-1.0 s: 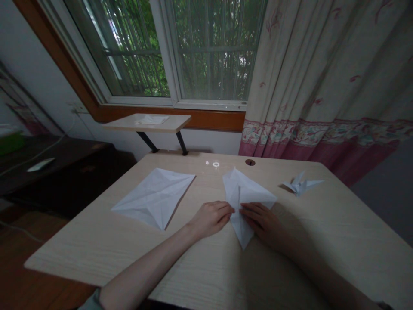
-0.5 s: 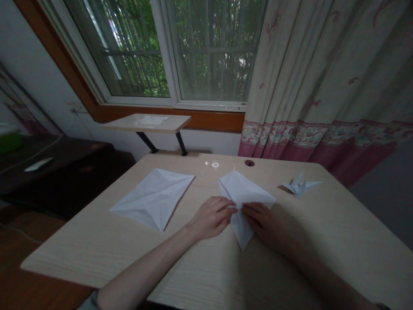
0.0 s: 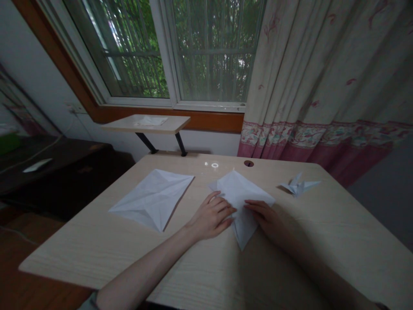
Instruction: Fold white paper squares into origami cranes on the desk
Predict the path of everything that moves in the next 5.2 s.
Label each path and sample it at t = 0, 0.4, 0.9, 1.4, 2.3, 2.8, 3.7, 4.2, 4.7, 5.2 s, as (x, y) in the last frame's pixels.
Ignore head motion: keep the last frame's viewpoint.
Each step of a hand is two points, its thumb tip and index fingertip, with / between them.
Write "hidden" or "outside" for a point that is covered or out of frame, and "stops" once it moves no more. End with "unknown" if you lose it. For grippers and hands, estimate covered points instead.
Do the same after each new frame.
white creased origami paper square: (239, 201) (238, 201) (237, 201) (235, 200) (233, 203) (231, 207) (227, 215) (228, 218) stops
left hand: (234, 220)/(237, 212) (231, 218)/(235, 215) (230, 219)/(238, 212) (232, 224)/(234, 207) (231, 217)/(222, 193) (211, 192)/(212, 178) (220, 198)/(222, 190) (226, 211)/(232, 198) (226, 212)/(233, 201) (228, 209)/(227, 195)
right hand: (256, 213)/(245, 208) (254, 213)/(245, 208) (261, 204)/(260, 192) (259, 202)/(266, 185) (261, 207)/(257, 191) (254, 227)/(247, 205) (245, 232)/(235, 214) (242, 228)/(235, 213) (242, 229)/(233, 212) (241, 236)/(233, 213)

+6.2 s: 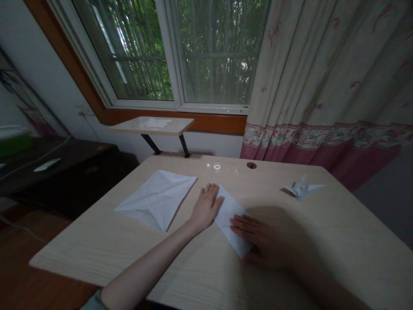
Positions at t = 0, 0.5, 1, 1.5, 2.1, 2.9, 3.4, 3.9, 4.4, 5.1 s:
white creased origami paper square: (230, 218) (232, 218) (239, 224) (250, 221) (245, 205) (240, 204) (240, 203) (242, 201) (242, 202) (243, 198)
left hand: (221, 197)/(220, 187) (214, 191)/(216, 184) (211, 191)/(210, 180) (221, 198)/(218, 184) (216, 201)/(222, 191) (231, 212)/(233, 202) (232, 213)/(227, 197) (235, 241)/(239, 210) (231, 233)/(235, 224) (226, 211)/(230, 210)
right hand: (243, 263)/(230, 228) (248, 242)/(237, 227) (264, 222)/(260, 216) (275, 208)/(282, 205) (277, 200)/(285, 195) (255, 212)/(248, 200) (254, 214)/(249, 203) (254, 217)/(250, 207) (255, 217)/(250, 209) (256, 218)/(257, 210)

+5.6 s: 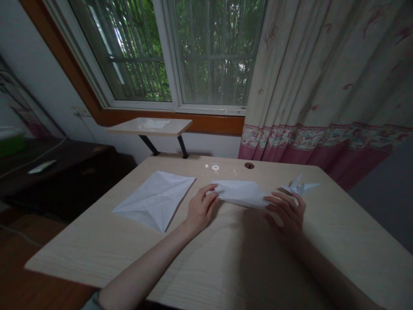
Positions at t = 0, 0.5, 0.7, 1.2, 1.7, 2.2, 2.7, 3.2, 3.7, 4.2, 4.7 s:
white creased origami paper square: (241, 195) (238, 201) (238, 201) (239, 200) (241, 206) (238, 208) stops
left hand: (215, 199)/(218, 196) (212, 195)/(215, 193) (211, 192)/(213, 189) (218, 198)/(218, 185) (229, 213)/(227, 191) (231, 214)/(232, 199) (236, 220)/(235, 201) (235, 219)/(229, 197) (232, 224)/(225, 194) stops
right hand: (264, 211)/(266, 210) (269, 211)/(272, 207) (265, 206)/(272, 197) (260, 206)/(268, 190) (258, 205)/(263, 190) (254, 212)/(248, 197) (248, 217)/(245, 198) stops

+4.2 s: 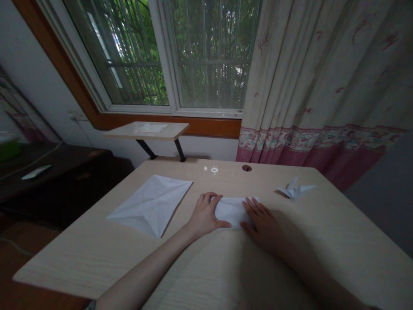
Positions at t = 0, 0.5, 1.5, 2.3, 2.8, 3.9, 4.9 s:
white creased origami paper square: (234, 212) (234, 212) (239, 212) (240, 211) (242, 218) (238, 216) (238, 213)
left hand: (230, 228)/(223, 197) (231, 227)/(225, 199) (229, 224)/(231, 201) (227, 212)/(225, 197) (228, 220)/(229, 210) (231, 228)/(232, 211) (212, 210)/(222, 208)
right hand: (245, 222)/(243, 203) (244, 222)/(243, 203) (252, 211)/(256, 192) (263, 211)/(263, 200) (264, 218)/(257, 209) (258, 224)/(251, 214) (265, 218)/(253, 209)

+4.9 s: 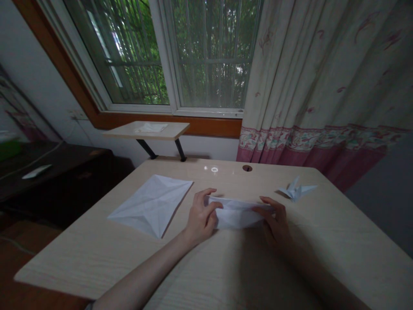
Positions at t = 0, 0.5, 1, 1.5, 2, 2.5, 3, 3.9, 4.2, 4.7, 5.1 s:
white creased origami paper square: (239, 213) (239, 211) (240, 210) (239, 212) (241, 210) (242, 209) (241, 208) (238, 204) (237, 197) (238, 199) (237, 204)
left hand: (213, 210)/(222, 208) (218, 210)/(223, 209) (219, 213)/(225, 211) (222, 213)/(228, 207) (233, 230)/(222, 190) (231, 225)/(219, 186) (223, 211)/(215, 188) (221, 205)/(216, 190) (222, 197)/(216, 184) (225, 200)/(224, 196) (229, 207)/(223, 195)
right hand: (266, 218)/(254, 209) (266, 215)/(257, 206) (264, 211)/(263, 197) (258, 215)/(256, 200) (261, 210)/(264, 192) (261, 210)/(264, 192) unknown

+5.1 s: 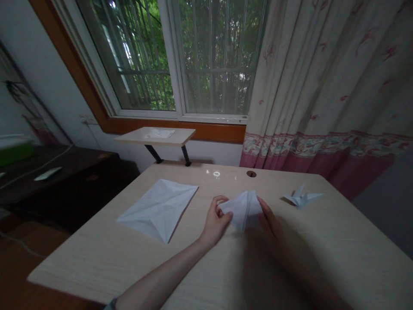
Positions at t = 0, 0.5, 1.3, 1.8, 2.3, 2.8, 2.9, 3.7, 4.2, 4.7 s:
white creased origami paper square: (243, 210) (249, 217) (248, 211) (240, 215) (243, 225) (246, 220) (246, 220) (247, 226) (244, 229) (244, 223)
left hand: (234, 214)/(228, 201) (236, 218)/(244, 214) (233, 209)/(229, 199) (228, 203)/(220, 196) (230, 204)/(229, 204) (230, 205)/(229, 207) (230, 205)/(229, 206) (237, 213)/(230, 209) (236, 210)/(231, 205) (235, 223)/(240, 209)
right hand: (260, 215)/(256, 199) (261, 216)/(258, 200) (260, 210)/(264, 205) (250, 222)/(249, 214) (263, 209)/(255, 202) (256, 218)/(257, 205) (256, 219)/(257, 207) (258, 222)/(257, 211) (252, 221)/(250, 203) (254, 217)/(248, 210)

